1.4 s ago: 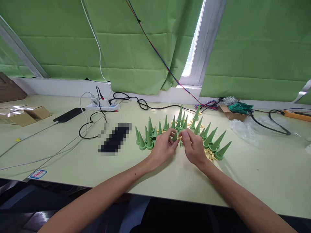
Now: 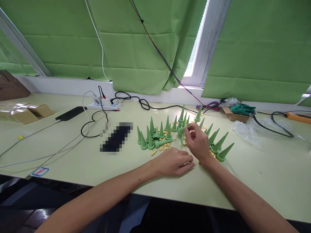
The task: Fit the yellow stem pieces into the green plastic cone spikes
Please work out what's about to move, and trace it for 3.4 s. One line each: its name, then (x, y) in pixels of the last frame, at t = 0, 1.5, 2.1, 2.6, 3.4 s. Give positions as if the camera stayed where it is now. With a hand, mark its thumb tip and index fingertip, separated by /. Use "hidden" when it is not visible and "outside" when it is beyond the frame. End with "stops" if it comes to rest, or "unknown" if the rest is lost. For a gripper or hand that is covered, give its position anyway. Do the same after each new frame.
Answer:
right hand: (186, 129)/(186, 128) (180, 129)/(179, 125) (175, 135)/(172, 134) (171, 141)/(166, 135) (170, 142)/(166, 133)

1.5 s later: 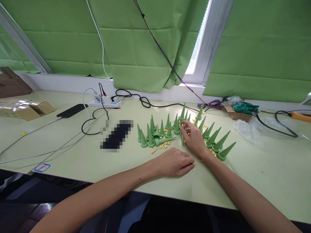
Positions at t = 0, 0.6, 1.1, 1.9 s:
right hand: (181, 127)/(180, 123) (175, 134)/(172, 132) (171, 139)/(167, 133) (171, 141)/(166, 131)

